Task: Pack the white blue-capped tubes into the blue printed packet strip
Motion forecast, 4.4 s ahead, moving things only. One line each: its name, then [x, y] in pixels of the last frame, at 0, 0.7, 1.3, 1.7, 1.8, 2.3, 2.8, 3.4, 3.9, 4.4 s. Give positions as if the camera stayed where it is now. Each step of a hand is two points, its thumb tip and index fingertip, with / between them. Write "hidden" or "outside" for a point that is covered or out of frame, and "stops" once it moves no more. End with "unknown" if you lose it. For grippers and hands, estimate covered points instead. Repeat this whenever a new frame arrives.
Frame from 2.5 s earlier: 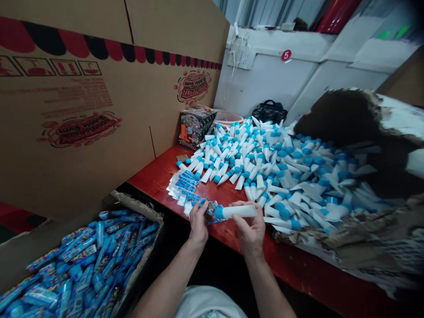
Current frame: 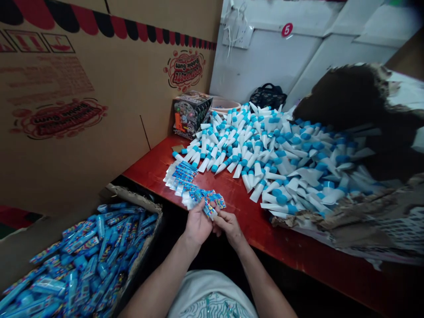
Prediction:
white blue-capped tube: [209, 210] [174, 204] [117, 233] hidden hidden hidden hidden hidden hidden hidden
blue printed packet sleeve: [209, 210] [178, 208] [120, 233] hidden hidden hidden hidden hidden hidden hidden
white blue-capped tube: hidden hidden hidden [259, 192] [259, 192] [259, 192] [259, 192] [243, 188] [231, 186] [236, 203]
blue printed packet sleeve: hidden [208, 205] [208, 205] [208, 205] [211, 202] [228, 207] [223, 204] [216, 193] [202, 193] [211, 198]
left hand: [206, 197]/[209, 200] [181, 206]/[180, 201] [130, 229]/[125, 230] [137, 223]/[138, 219] [148, 219]/[148, 215] [220, 201]/[218, 204] [221, 202]/[221, 201] [213, 189]/[212, 198] [205, 189]/[203, 191] [209, 192]/[207, 193]
right hand: [213, 215]/[213, 225] [215, 210]/[212, 210] [213, 203]/[216, 204] [214, 200]/[215, 202] [217, 198]/[217, 202] [229, 208]/[229, 201] [222, 207]/[219, 212] [238, 183]/[240, 181] [236, 190]/[232, 184] [243, 210]/[239, 200]

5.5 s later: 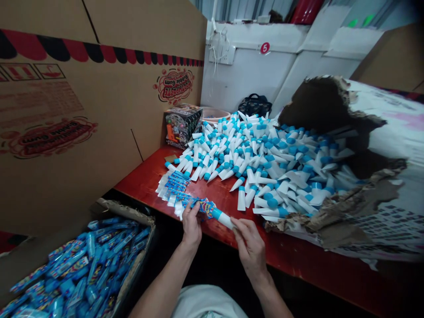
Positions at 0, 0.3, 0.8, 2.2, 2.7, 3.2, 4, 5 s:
white blue-capped tube: [225, 220] [225, 221] [219, 217] [209, 216] [128, 223] hidden hidden hidden
blue printed packet sleeve: [204, 207] [204, 207] [208, 202] [210, 217] [134, 225] hidden hidden hidden
blue printed packet sleeve: hidden hidden hidden hidden [202, 213] [202, 213] [210, 209] [219, 213]
left hand: [200, 202]/[199, 201] [201, 202]/[200, 203] [213, 206]/[220, 209] [212, 211]/[217, 213] [147, 223]/[145, 218] [150, 225]/[152, 220] [203, 224]/[204, 220] [220, 211]/[220, 212]
right hand: [238, 230]/[230, 218] [236, 235]/[227, 222] [228, 229]/[224, 221] [217, 226]/[218, 236] [210, 218]/[208, 212] [209, 210]/[210, 213] [217, 205]/[215, 211] [222, 211]/[222, 221]

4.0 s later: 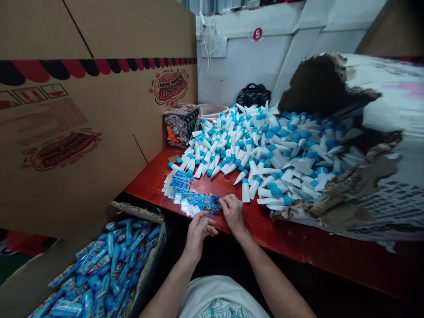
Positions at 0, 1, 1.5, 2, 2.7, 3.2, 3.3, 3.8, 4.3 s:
white blue-capped tube: [246, 191] [246, 191] [246, 191] [246, 191] [243, 185] [227, 192] [224, 193] [226, 209] [231, 211]
blue printed packet sleeve: [213, 203] [222, 205] [220, 207] [219, 203] [208, 200] [202, 202] [200, 201] [204, 201] [213, 199]
left hand: [207, 216]/[208, 214] [222, 204]/[223, 205] [221, 202]/[220, 205] [219, 200]/[219, 200] [204, 194]/[206, 200] [198, 197]/[197, 199] [196, 197]/[196, 200] [202, 196]/[201, 198] [210, 195]/[208, 195]
right hand: [220, 198]/[219, 205] [225, 203]/[227, 213] [223, 203]/[226, 214] [226, 202]/[229, 211] [237, 195]/[233, 190] [233, 199]/[226, 188] [231, 199]/[225, 189] [234, 218]/[226, 203] [239, 220]/[233, 206]

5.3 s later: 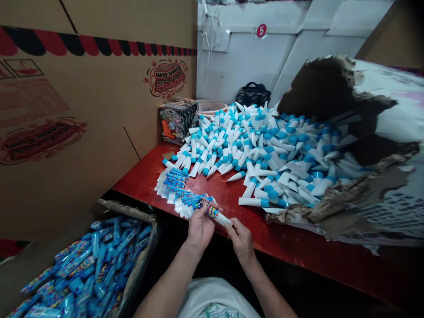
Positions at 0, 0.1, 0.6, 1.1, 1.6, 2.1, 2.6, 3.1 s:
white blue-capped tube: [218, 216] [219, 216] [212, 212] [191, 205] hidden hidden hidden hidden
blue printed packet sleeve: [209, 209] [212, 210] [213, 214] [196, 208] hidden hidden hidden hidden
blue printed packet sleeve: hidden hidden hidden hidden [199, 209] [210, 204] [216, 209] [215, 208]
left hand: [207, 202]/[208, 201] [213, 205]/[214, 205] [215, 208]/[220, 211] [200, 208]/[202, 205] [123, 226]/[130, 219] [205, 215]/[207, 211] [209, 202]/[210, 205] [215, 205]/[214, 216]
right hand: [226, 223]/[225, 229] [226, 222]/[224, 231] [219, 221]/[219, 230] [213, 219]/[212, 228] [205, 207]/[208, 205] [220, 202]/[220, 208] [222, 211]/[223, 217] [219, 213]/[220, 219]

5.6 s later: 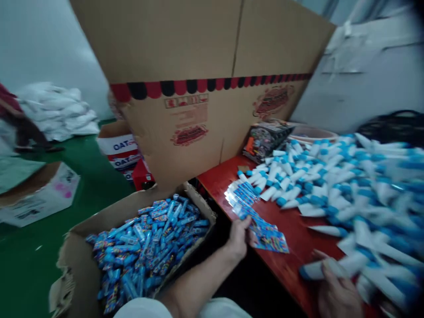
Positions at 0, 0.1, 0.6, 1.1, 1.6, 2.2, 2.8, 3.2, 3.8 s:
white blue-capped tube: hidden [322, 274] [300, 261] [302, 265] [300, 268] [286, 259] [278, 248] [271, 239] [264, 228]
blue printed packet sleeve: [255, 231] [248, 227] [256, 229] [262, 236] [260, 236] [263, 232] [266, 230] [270, 240] [264, 233]
left hand: [250, 215]/[254, 232] [244, 210]/[248, 226] [258, 220]/[259, 228] [265, 229]/[263, 227] [263, 228]/[260, 224] [266, 228]/[270, 230] [270, 228]/[273, 228] [272, 233]/[278, 241] [272, 239]/[283, 248]

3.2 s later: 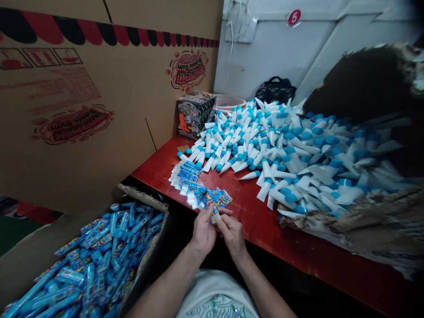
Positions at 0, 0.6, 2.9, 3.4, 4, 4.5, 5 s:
white blue-capped tube: [211, 208] [204, 201] hidden hidden hidden hidden hidden

